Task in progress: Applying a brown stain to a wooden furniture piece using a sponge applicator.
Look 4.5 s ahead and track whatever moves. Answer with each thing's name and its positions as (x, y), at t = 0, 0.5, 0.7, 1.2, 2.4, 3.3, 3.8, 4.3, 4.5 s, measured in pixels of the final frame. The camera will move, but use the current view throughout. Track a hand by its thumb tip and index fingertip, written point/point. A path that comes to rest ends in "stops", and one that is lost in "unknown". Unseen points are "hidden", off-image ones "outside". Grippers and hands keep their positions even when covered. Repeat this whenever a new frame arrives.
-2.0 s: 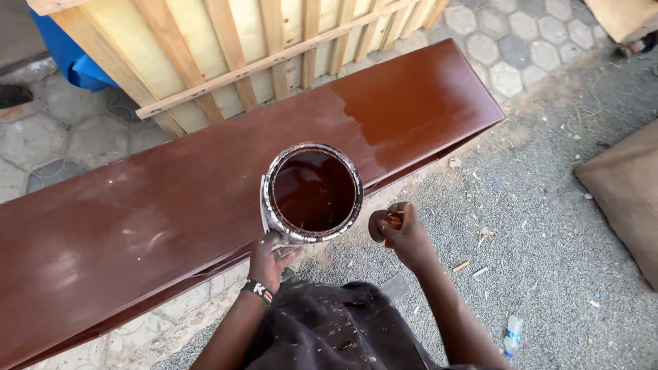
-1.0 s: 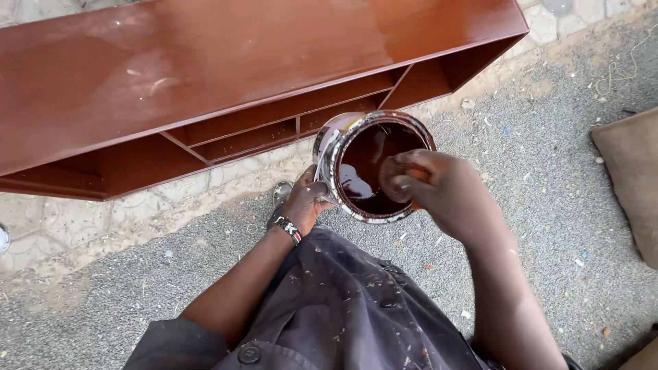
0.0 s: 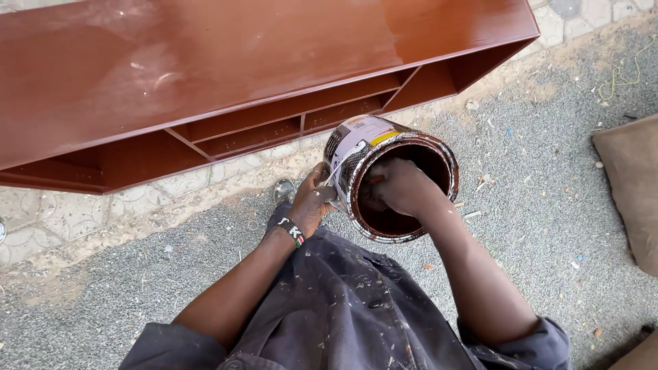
open can of brown stain: (391, 177) (368, 140) (363, 122) (356, 89) (363, 78) (356, 84) (348, 48) outside outside
stain-soaked orange sponge: (372, 187) (370, 158) (368, 146) (365, 95) (377, 101) (367, 106) (429, 38) (354, 77) (377, 75)
left hand: (337, 193)/(330, 165) (322, 151)/(311, 136) (317, 129)/(307, 115) (315, 92)/(308, 81) (324, 83)/(315, 76) (321, 87)/(304, 84) (316, 73)/(313, 73) (304, 36)/(299, 42) (302, 37)/(297, 41)
right hand: (382, 187)/(380, 186) (379, 153)/(368, 142) (372, 135)/(362, 136) (367, 98)/(365, 94) (380, 91)/(368, 95) (373, 92)/(363, 96) (437, 39)/(435, 36) (356, 77)/(359, 79) (370, 75)/(369, 73)

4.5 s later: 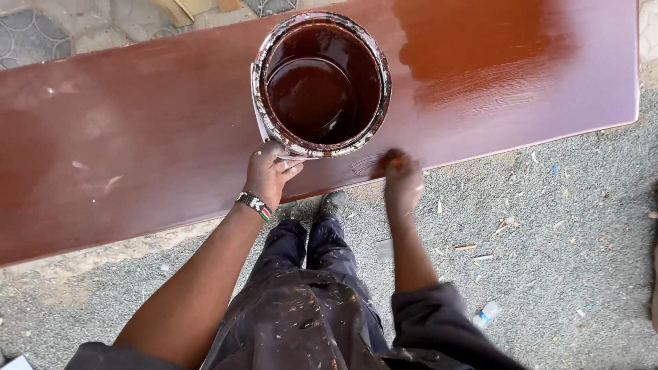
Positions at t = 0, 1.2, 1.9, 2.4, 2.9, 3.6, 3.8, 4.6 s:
open can of brown stain: (321, 86) (324, 67) (310, 62) (293, 57) (284, 31) (321, 100) (331, 119) (328, 151)
stain-soaked orange sponge: (391, 161) (311, 177) (335, 156) (305, 167) (307, 162) (319, 142) (288, 140) (309, 162)
left hand: (288, 149)/(284, 143) (297, 125)/(308, 116) (283, 120)/(290, 110) (269, 116)/(276, 106) (266, 96)/(271, 87) (270, 141)/(268, 120) (270, 154)/(272, 120) (260, 178)/(273, 131)
right hand: (382, 162)/(381, 157) (316, 178)/(322, 170) (332, 165)/(338, 154) (313, 147)/(320, 152) (264, 154)/(265, 157) (338, 142)/(324, 140) (287, 158)/(289, 136) (329, 172)/(336, 168)

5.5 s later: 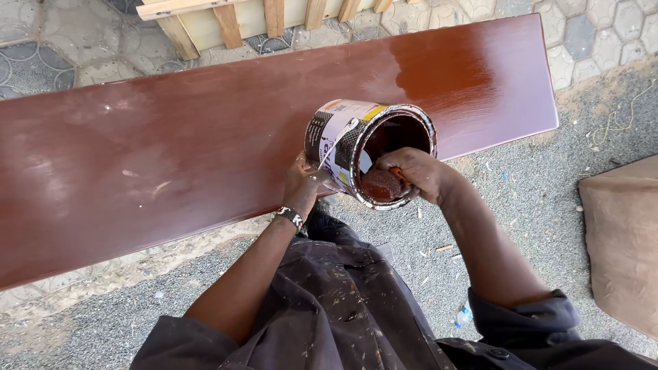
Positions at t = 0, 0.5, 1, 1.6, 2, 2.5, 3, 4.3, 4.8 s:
open can of brown stain: (370, 153) (336, 114) (315, 74) (319, 61) (322, 52) (323, 46) (318, 45) (299, 10) (291, 24)
stain-soaked orange sponge: (383, 184) (427, 130) (360, 129) (414, 128) (413, 121) (411, 119) (416, 113) hidden hidden
left hand: (335, 176)/(329, 157) (306, 148)/(299, 139) (292, 125)/(284, 120) (302, 99)/(298, 97) (308, 85)/(307, 82) (304, 75)/(305, 72) (301, 77)/(299, 70) (297, 52)/(293, 42) (286, 66)/(283, 55)
right hand: (385, 170)/(379, 174) (437, 124)/(436, 122) (362, 130)/(365, 133) (411, 128)/(412, 131) (412, 122)/(416, 122) (407, 120)/(409, 121) (409, 117)/(409, 113) (289, 124)/(292, 121) (294, 109)/(297, 112)

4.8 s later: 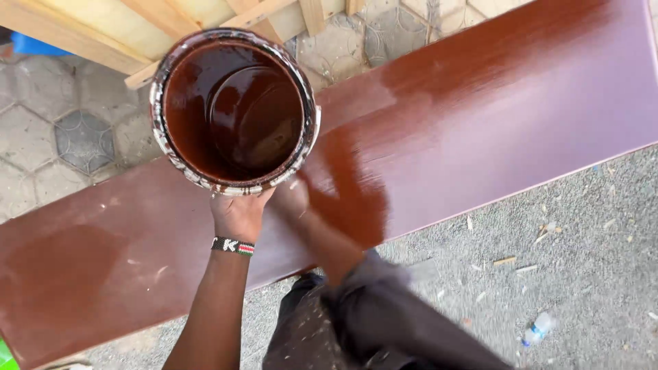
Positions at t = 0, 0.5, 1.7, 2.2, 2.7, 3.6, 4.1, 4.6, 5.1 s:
open can of brown stain: (234, 111) (257, 194) (296, 328) (281, 344) (290, 313) (258, 120) (252, 49) (280, 39) (277, 30)
stain-soaked orange sponge: hidden (385, 228) (282, 335) outside outside (355, 113) (300, 147) (301, 153) (299, 154)
left hand: (234, 166)/(235, 146) (238, 244)/(232, 235) (239, 355)/(246, 299) (233, 364)/(241, 316) (243, 337)/(248, 296) (256, 181)/(255, 175) (253, 124)/(255, 119) (265, 106)/(267, 98) (265, 96)/(269, 90)
right hand: (284, 166)/(288, 169) (386, 239)/(373, 236) (286, 331)/(286, 316) outside/(275, 358) (279, 358)/(278, 367) (349, 110)/(357, 113) (307, 143)/(307, 140) (296, 151)/(300, 142) (301, 158)/(300, 147)

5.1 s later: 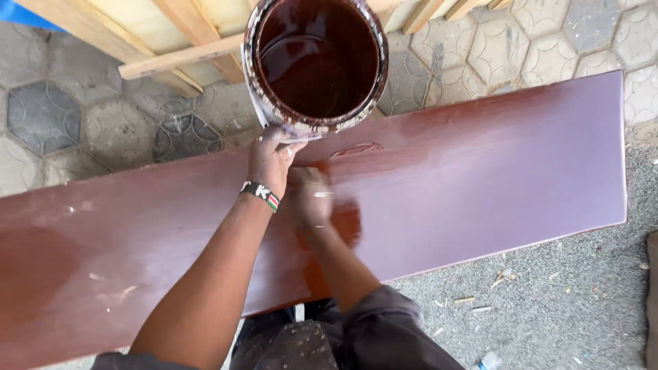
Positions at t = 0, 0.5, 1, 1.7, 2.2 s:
open can of brown stain: (315, 64) (317, 61) (323, 55) (312, 47) (273, 46)
stain-soaked orange sponge: (299, 178) (302, 169) (305, 161) (423, 116) hidden
left hand: (290, 126)/(292, 118) (293, 121)/(292, 113) (299, 115)/(299, 105) (293, 108)/(294, 99) (250, 126)/(246, 114)
right hand: (301, 182)/(302, 170) (301, 169)/(301, 160) (302, 157)/(301, 153) (424, 116)/(423, 113) (259, 155)/(259, 148)

